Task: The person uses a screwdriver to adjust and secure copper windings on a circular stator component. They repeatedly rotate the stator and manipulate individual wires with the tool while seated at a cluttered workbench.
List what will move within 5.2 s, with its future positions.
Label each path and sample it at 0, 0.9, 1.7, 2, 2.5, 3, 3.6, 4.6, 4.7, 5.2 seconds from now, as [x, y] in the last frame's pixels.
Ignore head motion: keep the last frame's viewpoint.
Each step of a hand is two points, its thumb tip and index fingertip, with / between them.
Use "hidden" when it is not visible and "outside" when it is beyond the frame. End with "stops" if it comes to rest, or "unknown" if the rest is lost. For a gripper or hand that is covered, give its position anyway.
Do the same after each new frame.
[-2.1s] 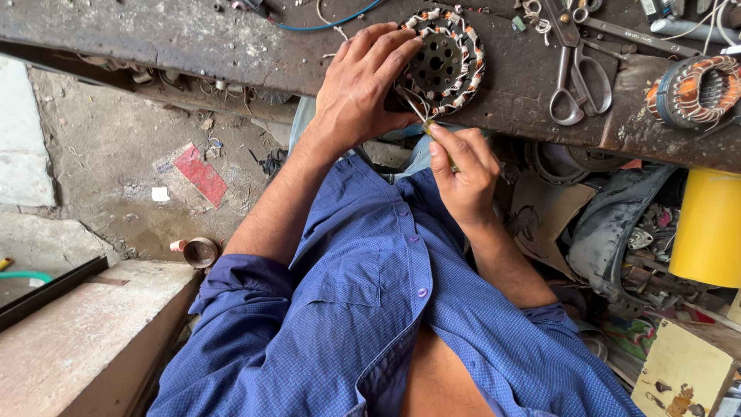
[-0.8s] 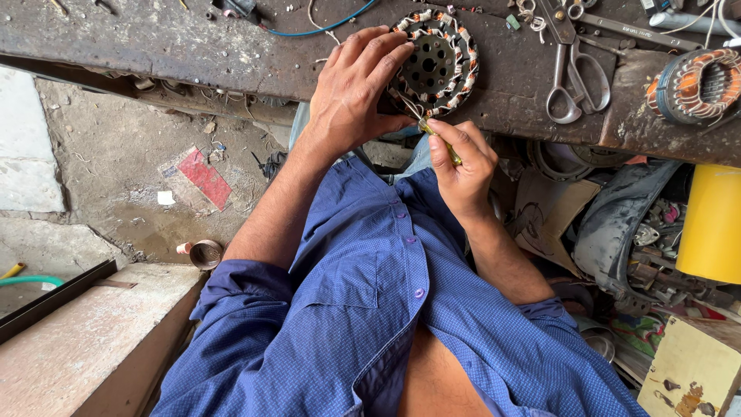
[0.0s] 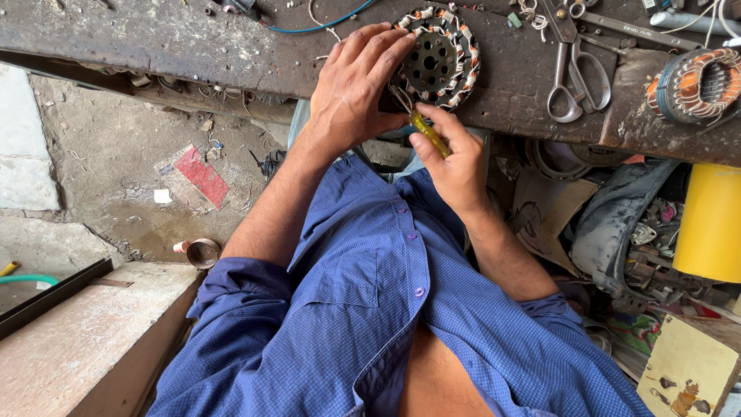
yellow-handled screwdriver: [421, 125] [442, 119] [508, 5] [514, 13] [488, 9] [513, 24] [504, 38] [503, 38] [502, 39] [516, 24]
round flat stator with perforated hub: [430, 61] [433, 61] [421, 59] [430, 66] [438, 66] [438, 77] [430, 77] [428, 72] [429, 73] [437, 61]
left hand: [402, 118]/[412, 34] [403, 95]/[377, 35] [389, 101]/[387, 98] [393, 111]/[392, 103] [399, 108]/[402, 95] [394, 110]/[395, 96] [386, 94]/[383, 86] [383, 89]/[376, 83] [381, 88]/[376, 85] [386, 94]/[380, 83]
right hand: [413, 136]/[422, 107] [449, 128]/[457, 93] [503, 39]/[494, 18] [488, 42]/[496, 13] [458, 43]/[472, 5] [476, 45]/[490, 16] [476, 54]/[484, 36] [469, 56]/[479, 35] [469, 55]/[480, 38] [483, 45]/[493, 27]

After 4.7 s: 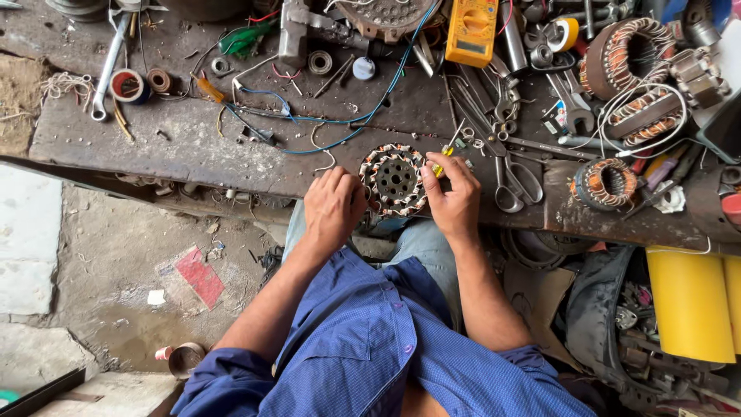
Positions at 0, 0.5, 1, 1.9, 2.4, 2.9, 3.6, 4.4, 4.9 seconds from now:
yellow-handled screwdriver: [445, 155] [452, 146] [453, 150] [459, 158] [463, 157] [458, 150] [456, 155] [448, 154] [484, 156]
round flat stator with perforated hub: [396, 178] [401, 171] [405, 172] [400, 177] [400, 177] [399, 174] [404, 180] [413, 179] [412, 175]
left hand: [361, 189]/[357, 188] [365, 194]/[359, 187] [368, 187]/[364, 179] [367, 195]/[364, 190] [367, 190]/[363, 186] [365, 188]/[363, 183] [374, 197]/[372, 190] [385, 206]/[380, 200] [386, 202]/[382, 197]
right hand: [423, 166]/[429, 155] [432, 160]/[437, 148] [432, 161]/[439, 149] [438, 169]/[445, 158] [442, 172]/[448, 161] [441, 166]/[443, 154] [439, 168]/[444, 157] [437, 169]/[437, 157] [457, 174]/[470, 152]

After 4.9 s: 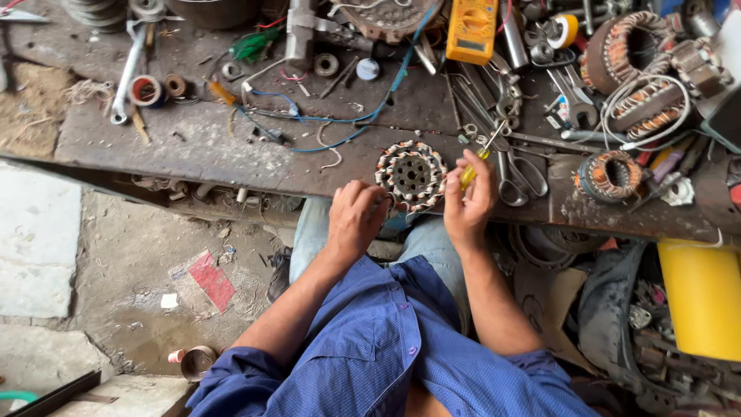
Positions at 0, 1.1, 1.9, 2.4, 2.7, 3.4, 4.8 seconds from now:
yellow-handled screwdriver: [480, 156] [439, 181] [421, 187] [454, 204] [418, 234] [413, 222] [412, 230]
left hand: [386, 201]/[382, 196] [394, 205]/[386, 199] [390, 200]/[391, 192] [390, 198]/[390, 189] [390, 201]/[390, 185] [392, 204]/[390, 187] [388, 218]/[389, 181]
right hand: [455, 174]/[467, 152] [411, 204]/[422, 181] [403, 201]/[403, 195] [435, 208]/[437, 193] [414, 236]/[418, 222] [412, 230]/[406, 216] [411, 234]/[409, 225]

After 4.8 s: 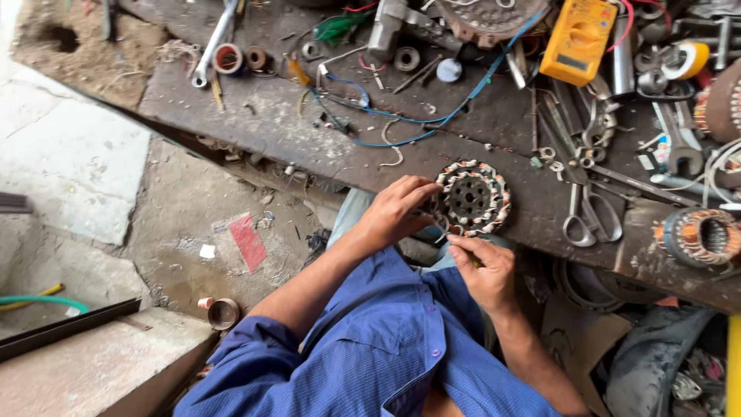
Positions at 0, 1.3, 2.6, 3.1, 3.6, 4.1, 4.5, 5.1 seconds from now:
yellow-handled screwdriver: [454, 241] [509, 200] [543, 210] [455, 249] [451, 241] [447, 242] [452, 240] [456, 236]
round flat stator with perforated hub: [470, 197] [463, 183] stops
left hand: [430, 223]/[440, 184] [428, 215]/[433, 200] [430, 197]/[425, 196] [418, 189]/[427, 178] [426, 191]/[429, 184] stops
right hand: [452, 245]/[452, 235] [502, 191]/[511, 180] [535, 207]/[550, 207] [444, 252]/[452, 239] [440, 240]/[447, 224] [438, 241]/[442, 227] [443, 239]/[450, 224] [453, 237]/[457, 223]

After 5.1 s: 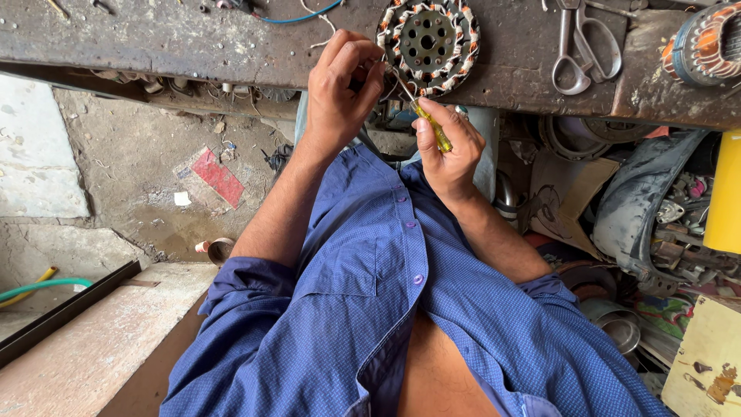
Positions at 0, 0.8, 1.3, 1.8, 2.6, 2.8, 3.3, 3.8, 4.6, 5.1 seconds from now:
yellow-handled screwdriver: [425, 116] [419, 117] [420, 113] [421, 108] [415, 101] [423, 91] [442, 108] [532, 41] [521, 52] [520, 53]
left hand: [381, 65]/[377, 55] [380, 55]/[379, 28] [378, 48]/[379, 38] [371, 56]/[380, 33] [377, 61]/[381, 37] [378, 65]/[382, 36] [381, 64]/[386, 48] [391, 65]/[389, 56] [389, 68]/[386, 61] [394, 59]/[389, 54]
right hand: [422, 118]/[424, 99] [413, 120]/[418, 100] [415, 114]/[421, 94] [417, 108]/[420, 84] [417, 110]/[418, 86] [433, 104]/[421, 82] [448, 121]/[447, 93] [538, 56]/[544, 27] [521, 63]/[533, 34] [520, 65]/[533, 37]

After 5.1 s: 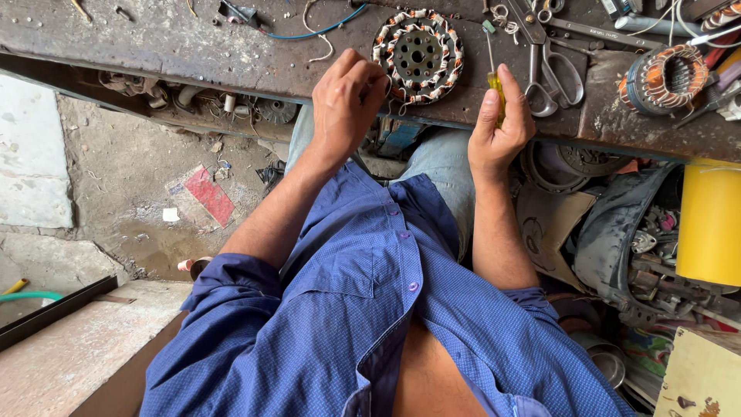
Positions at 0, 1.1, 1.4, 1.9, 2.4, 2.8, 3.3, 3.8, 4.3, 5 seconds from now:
yellow-handled screwdriver: [494, 81] [498, 80] [439, 108] [435, 98] [485, 73] [489, 80] [485, 80] [468, 84] [464, 86] [465, 90]
round flat stator with perforated hub: [417, 56] [422, 60] [414, 60] [415, 62] [412, 67] [410, 64] [407, 65] [404, 64] [401, 60] [407, 67]
left hand: [384, 80]/[379, 75] [373, 84]/[366, 76] [383, 78]/[365, 75] [381, 89]/[379, 75] [381, 86]/[378, 88] [385, 79]/[383, 77] [383, 88]/[379, 81] [364, 57]/[356, 58] [371, 91]/[362, 85] [377, 99]/[370, 93]
right hand: [494, 91]/[505, 68] [493, 85]/[508, 64] [438, 112]/[440, 95] [436, 105]/[437, 89] [488, 79]/[491, 61] [493, 89]/[497, 70] [489, 90]/[492, 68] [465, 95]/[476, 72] [459, 96]/[472, 73] [461, 96]/[471, 76]

